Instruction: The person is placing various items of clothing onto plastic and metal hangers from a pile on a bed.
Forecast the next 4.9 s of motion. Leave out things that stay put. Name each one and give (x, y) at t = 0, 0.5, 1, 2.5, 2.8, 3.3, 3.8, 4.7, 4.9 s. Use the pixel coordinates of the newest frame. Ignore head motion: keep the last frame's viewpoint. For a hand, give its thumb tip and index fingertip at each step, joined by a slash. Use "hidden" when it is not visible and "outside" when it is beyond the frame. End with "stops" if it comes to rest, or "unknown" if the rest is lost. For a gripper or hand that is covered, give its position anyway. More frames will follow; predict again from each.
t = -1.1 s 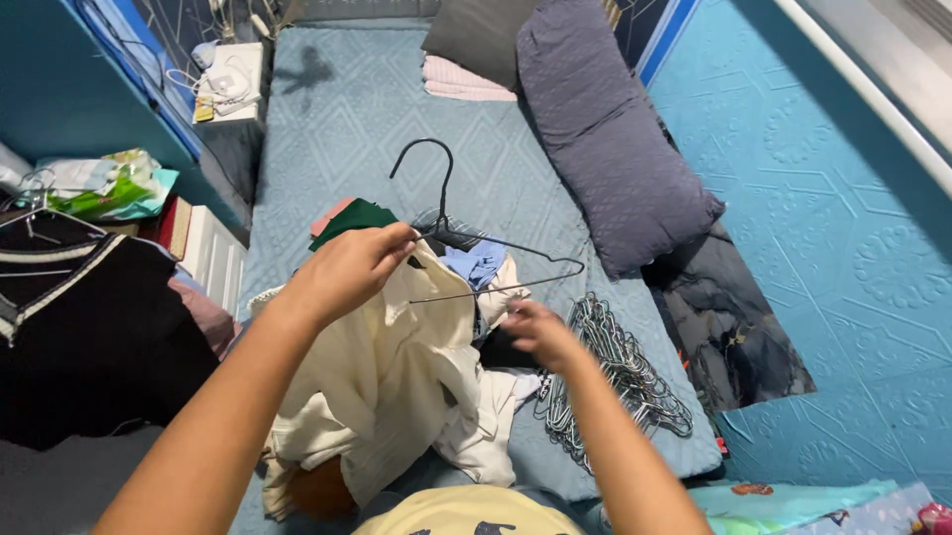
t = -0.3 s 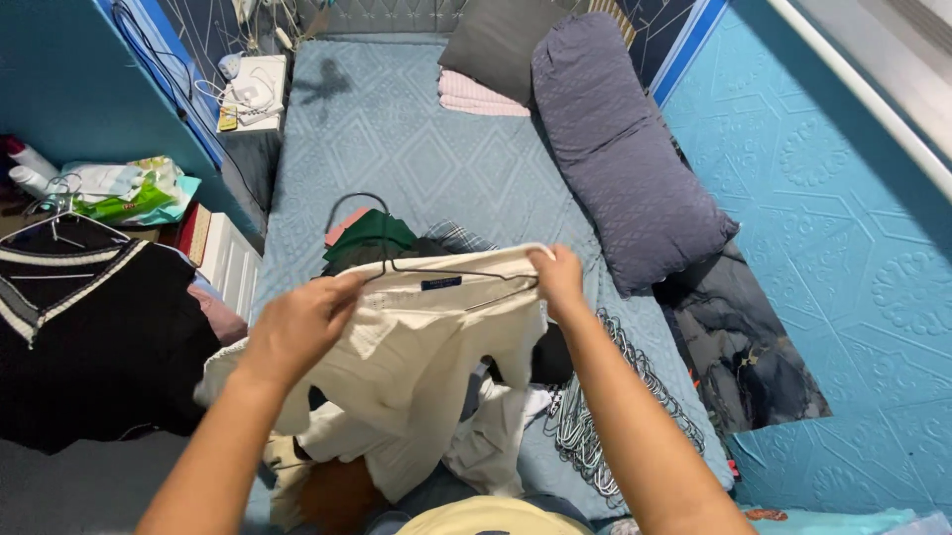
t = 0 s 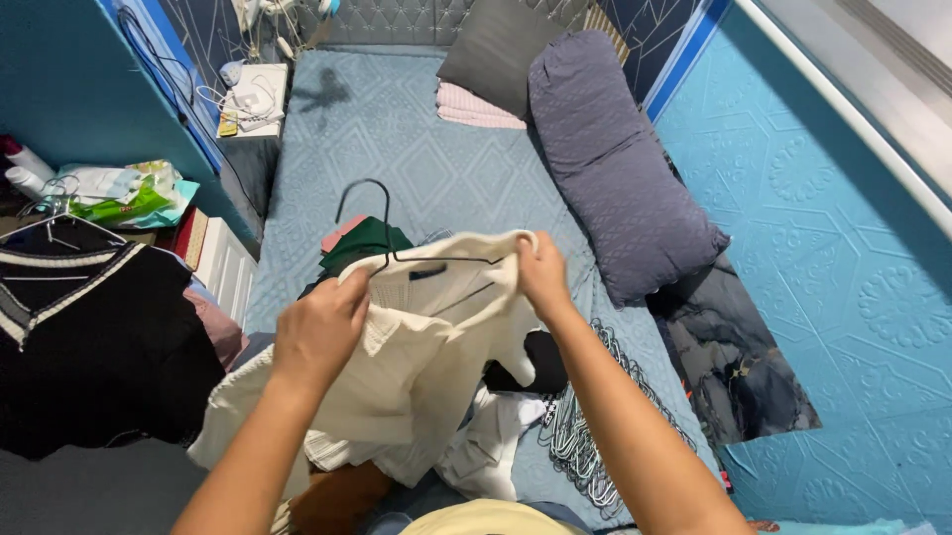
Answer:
cream collared shirt: (409, 357) (391, 353) (367, 342) outside outside outside (169, 357) stops
black wire hanger: (399, 267) (388, 259) (381, 217) hidden hidden hidden hidden hidden hidden
left hand: (369, 293)/(366, 284) (356, 275)/(351, 268) (205, 324)/(205, 294) outside (103, 325)/(42, 319) (112, 313)/(62, 310) (303, 358)/(283, 328) (448, 439)/(443, 427) (447, 448)/(444, 439)
right hand: (522, 240)/(523, 240) (471, 255)/(473, 240) (481, 219)/(482, 215) (22, 223)/(24, 224) (153, 258)/(146, 248) (266, 280)/(271, 277) (456, 338)/(456, 339) (533, 478)/(526, 472) (520, 489)/(515, 487)

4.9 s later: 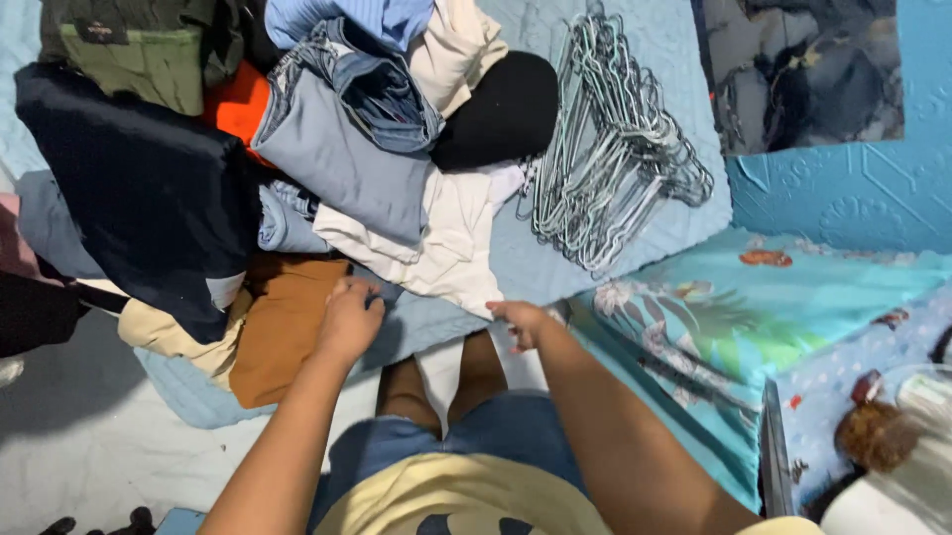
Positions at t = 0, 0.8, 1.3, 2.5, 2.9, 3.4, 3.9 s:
white denim shorts: (439, 245) (419, 223) (328, 260) (350, 251) (375, 181) (377, 165) (362, 175)
left hand: (378, 305)/(373, 291) (449, 324)/(408, 272) (245, 234)/(239, 202) (298, 201)/(289, 201) (383, 167)/(371, 150) (390, 158)/(376, 172) (375, 157)/(370, 168)
right hand: (491, 309)/(486, 305) (411, 252)/(412, 252) (240, 214)/(354, 246) (531, 133)/(556, 61) (592, 183)/(588, 185) (570, 175)/(563, 165) (621, 151)/(624, 134)

